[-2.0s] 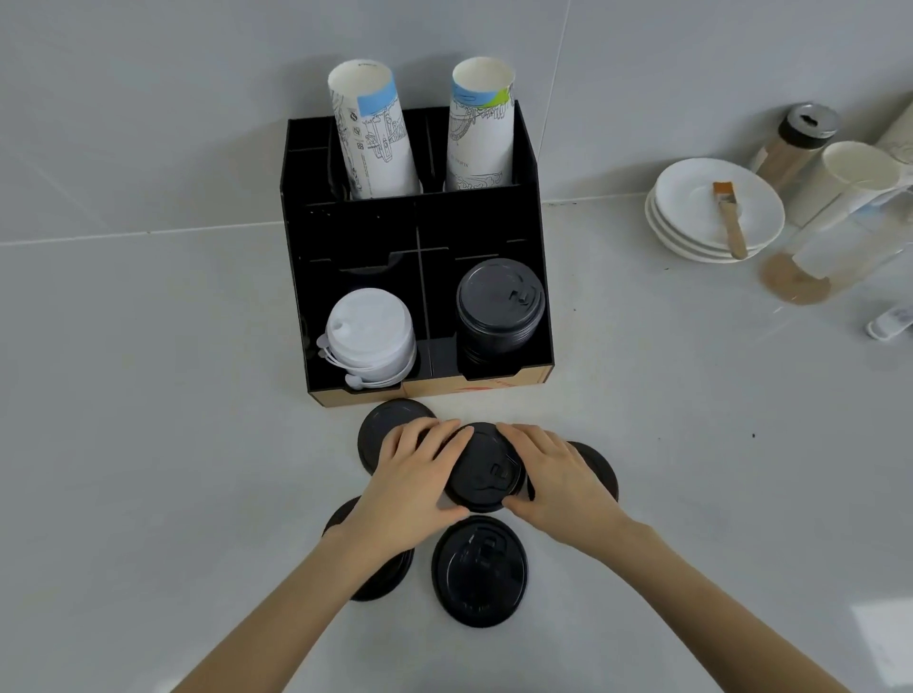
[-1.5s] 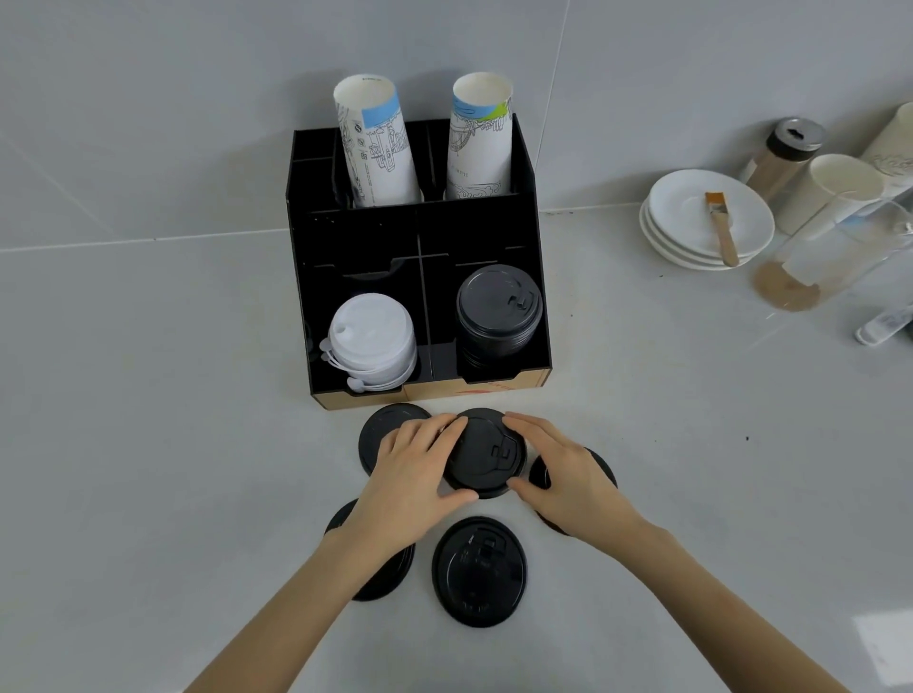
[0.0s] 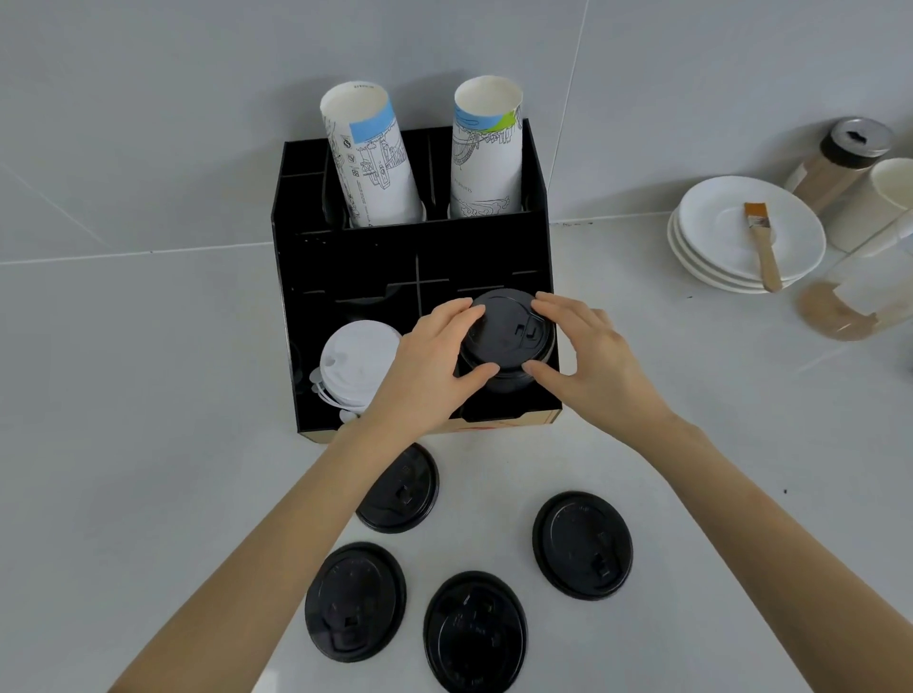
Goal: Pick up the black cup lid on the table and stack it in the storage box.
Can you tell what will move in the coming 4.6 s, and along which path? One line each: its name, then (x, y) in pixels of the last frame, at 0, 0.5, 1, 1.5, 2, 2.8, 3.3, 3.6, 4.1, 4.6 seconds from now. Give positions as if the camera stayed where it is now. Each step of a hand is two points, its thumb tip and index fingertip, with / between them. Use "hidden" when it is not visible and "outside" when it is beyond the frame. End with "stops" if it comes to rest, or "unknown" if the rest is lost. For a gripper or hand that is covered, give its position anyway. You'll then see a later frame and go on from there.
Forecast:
black cup lid: (582, 544) (582, 544) (582, 544) (582, 544) (584, 545) (547, 452) (517, 343) (505, 327) stops
left hand: (496, 361)/(481, 298) (496, 368)/(480, 306) (506, 434)/(505, 372) (567, 557)/(567, 481) (568, 567)/(569, 488) (548, 501)/(513, 420) (515, 379)/(475, 321) (502, 360)/(469, 309) (495, 368)/(468, 315) (450, 400)/(426, 341)
right hand: (526, 357)/(531, 295) (529, 362)/(531, 302) (576, 426)/(577, 362) (600, 548)/(611, 471) (591, 583)/(602, 501) (572, 492)/(578, 430) (540, 376)/(546, 314) (528, 355)/(531, 298) (528, 359)/(529, 304) (499, 370)/(496, 305)

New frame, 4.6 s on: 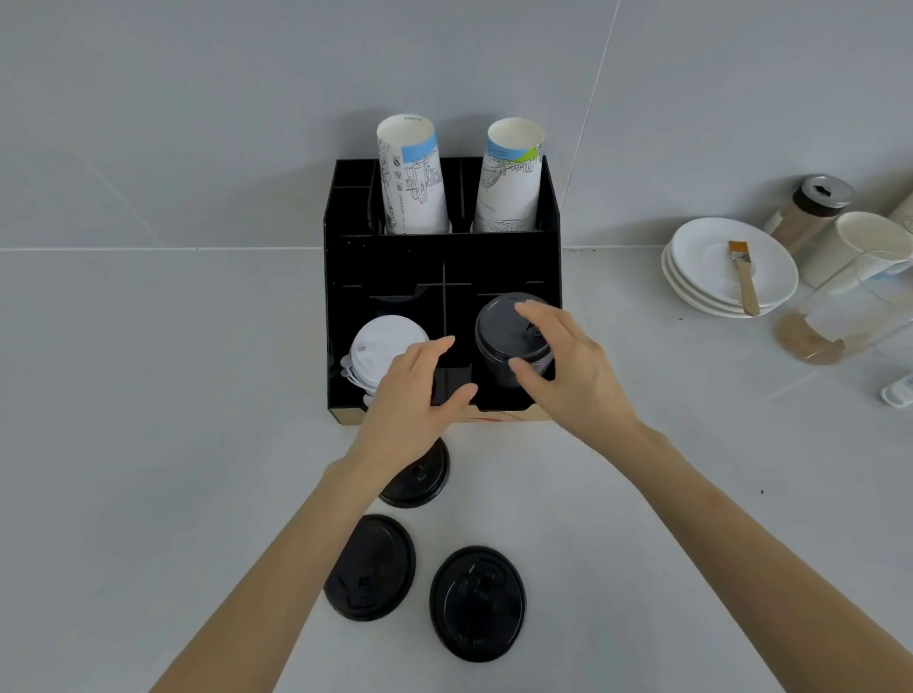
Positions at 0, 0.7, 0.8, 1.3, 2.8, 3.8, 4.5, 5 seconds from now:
black cup lid: (411, 467) (411, 467) (411, 467) (408, 463) (511, 323) (517, 328) stops
left hand: (471, 382)/(452, 331) (388, 478)/(377, 427) (385, 482)/(375, 428) (398, 485)/(384, 431) (503, 355)/(475, 294) (508, 355)/(482, 301) (483, 387)/(468, 333) (450, 520)/(441, 460)
right hand: (515, 356)/(516, 302) (426, 484)/(437, 427) (424, 490)/(437, 429) (416, 491)/(433, 429) (528, 354)/(541, 293) (531, 357)/(543, 304) (530, 388)/(540, 322) (504, 537)/(503, 457)

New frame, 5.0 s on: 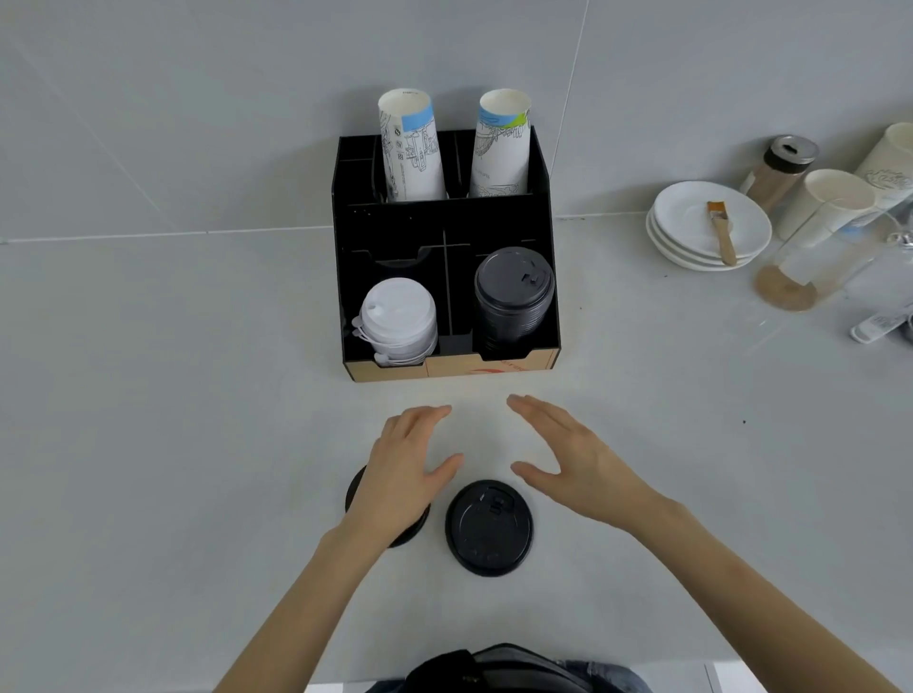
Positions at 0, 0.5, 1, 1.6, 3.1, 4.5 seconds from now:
black cup lid: (489, 527) (489, 527) (486, 514) (486, 472) (517, 279) (512, 276)
left hand: (461, 448)/(450, 398) (478, 530)/(461, 471) (491, 540)/(469, 465) (491, 498)/(468, 424) (491, 298)/(491, 259) (475, 311)/(470, 272)
right hand: (510, 458)/(506, 389) (506, 547)/(492, 461) (499, 537)/(492, 464) (500, 493)/(504, 428) (521, 304)/(539, 261) (503, 315)/(520, 264)

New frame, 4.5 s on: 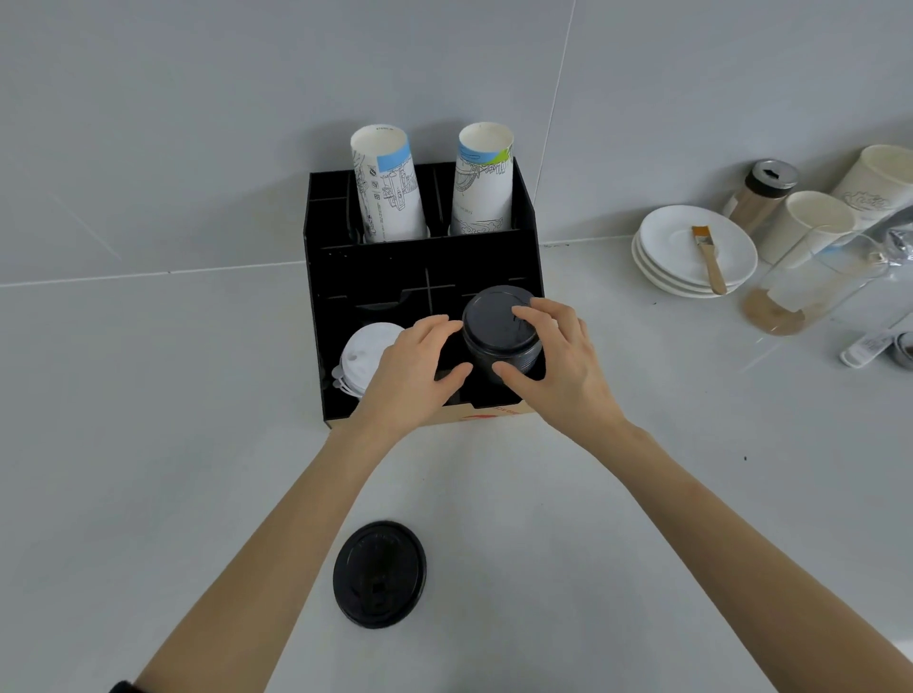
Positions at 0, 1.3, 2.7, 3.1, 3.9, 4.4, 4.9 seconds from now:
black cup lid: (379, 573) (376, 574) (446, 503) (465, 453) (504, 316) stops
left hand: (465, 363)/(457, 320) (363, 605)/(349, 522) (442, 527)/(414, 462) (463, 483)/(431, 422) (500, 346)/(469, 291) stops
right hand: (496, 368)/(511, 312) (399, 587)/(381, 516) (465, 530)/(462, 463) (487, 482)/(482, 417) (525, 341)/(527, 284) stops

